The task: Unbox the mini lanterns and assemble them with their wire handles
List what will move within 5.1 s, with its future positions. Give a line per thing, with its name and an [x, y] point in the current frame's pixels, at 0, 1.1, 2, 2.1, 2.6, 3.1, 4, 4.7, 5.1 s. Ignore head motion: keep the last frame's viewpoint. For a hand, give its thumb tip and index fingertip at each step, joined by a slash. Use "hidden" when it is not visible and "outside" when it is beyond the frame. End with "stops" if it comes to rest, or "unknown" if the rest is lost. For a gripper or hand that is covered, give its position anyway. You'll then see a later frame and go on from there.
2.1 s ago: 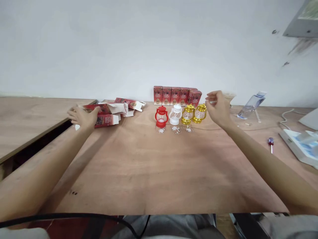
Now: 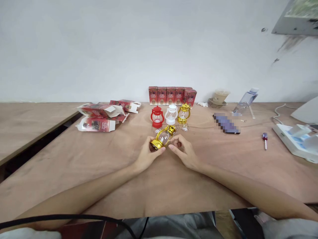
gold mini lantern: [163, 137] [160, 145] [158, 139] stops
thin wire handle: hidden [175, 149] [174, 159] [174, 159] [201, 128] [196, 127] hidden hidden hidden
left hand: [166, 149]/[158, 143] [156, 137]/[152, 142] [149, 134]/[148, 141] stops
right hand: [170, 146]/[172, 145] [177, 138]/[176, 145] [178, 154]/[174, 148] [176, 155]/[174, 152] [202, 125]/[203, 126] [198, 128]/[195, 129] [180, 113]/[181, 101] [187, 132]/[188, 124] [185, 127]/[186, 123]

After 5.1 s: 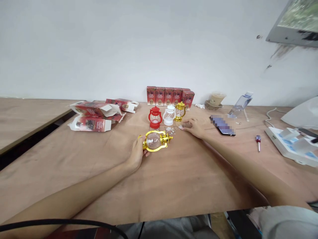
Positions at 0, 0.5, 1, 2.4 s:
gold mini lantern: [156, 141] [156, 141] [156, 141] [135, 126]
left hand: [146, 136]/[145, 142] [147, 136]/[146, 142] [146, 137]/[146, 142] [120, 125]/[126, 128]
right hand: [182, 128]/[183, 124] [174, 132]/[177, 124] [168, 120]/[174, 116] [161, 123]/[163, 111]

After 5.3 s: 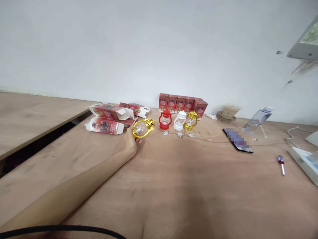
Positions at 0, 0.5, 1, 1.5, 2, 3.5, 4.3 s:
gold mini lantern: [143, 128] [146, 130] [160, 139] [164, 152] [165, 151] [166, 152] [167, 154]
left hand: [133, 127]/[136, 130] [137, 126]/[138, 131] [166, 141]/[161, 130] [173, 155]/[175, 149] [170, 155]/[173, 148] [173, 156]/[175, 148] [174, 158]/[176, 152]

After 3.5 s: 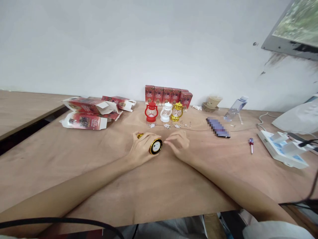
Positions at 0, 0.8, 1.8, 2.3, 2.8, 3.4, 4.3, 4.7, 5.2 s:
right hand: [167, 140]/[168, 140] [156, 151]/[160, 146] [160, 153]/[157, 152] [162, 152]/[159, 153] [188, 122]/[189, 122] [159, 147]/[159, 145] [159, 146]/[159, 145] [160, 147]/[158, 147] [160, 149]/[157, 149]

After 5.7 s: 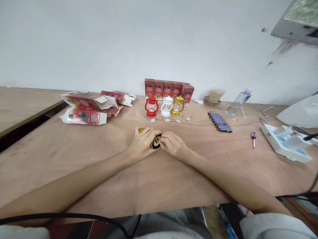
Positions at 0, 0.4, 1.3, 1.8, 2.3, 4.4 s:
gold mini lantern: [153, 139] [152, 138] [152, 137] [150, 136] [152, 132] [196, 98]
left hand: [158, 141]/[160, 135] [158, 140]/[160, 135] [158, 139]/[159, 133] [158, 138]/[158, 131] [160, 140]/[165, 141] [164, 158]/[169, 159]
right hand: [160, 143]/[158, 144] [160, 143]/[158, 143] [161, 138]/[162, 139] [164, 140]/[164, 140] [161, 146]/[158, 145] [196, 99]/[198, 93]

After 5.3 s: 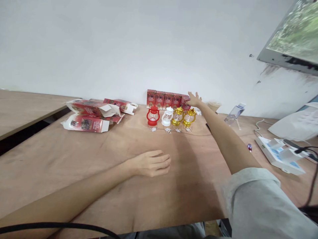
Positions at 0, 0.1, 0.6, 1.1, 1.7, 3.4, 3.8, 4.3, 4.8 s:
red printed lantern box: [186, 102] [186, 102] [200, 84] [169, 148] [169, 149] [144, 133] [139, 128] [148, 139] [159, 161]
white mini lantern: hidden hidden hidden hidden hidden [175, 133] [198, 139] [195, 141] [195, 141]
left hand: [166, 168]/[167, 168] [166, 168]/[167, 168] [162, 159]/[168, 157] [156, 153]/[157, 141] [154, 148]/[148, 139] [127, 130]/[125, 124] [123, 125]/[128, 127] [134, 130]/[129, 125] [153, 179]/[156, 184]
right hand: [186, 105]/[188, 94] [187, 106]/[188, 96] [198, 88]/[209, 78] [182, 138]/[181, 129] [186, 140]/[180, 136] [192, 132]/[189, 134] [204, 124]/[203, 125] [199, 131]/[202, 126] [165, 171]/[163, 156]

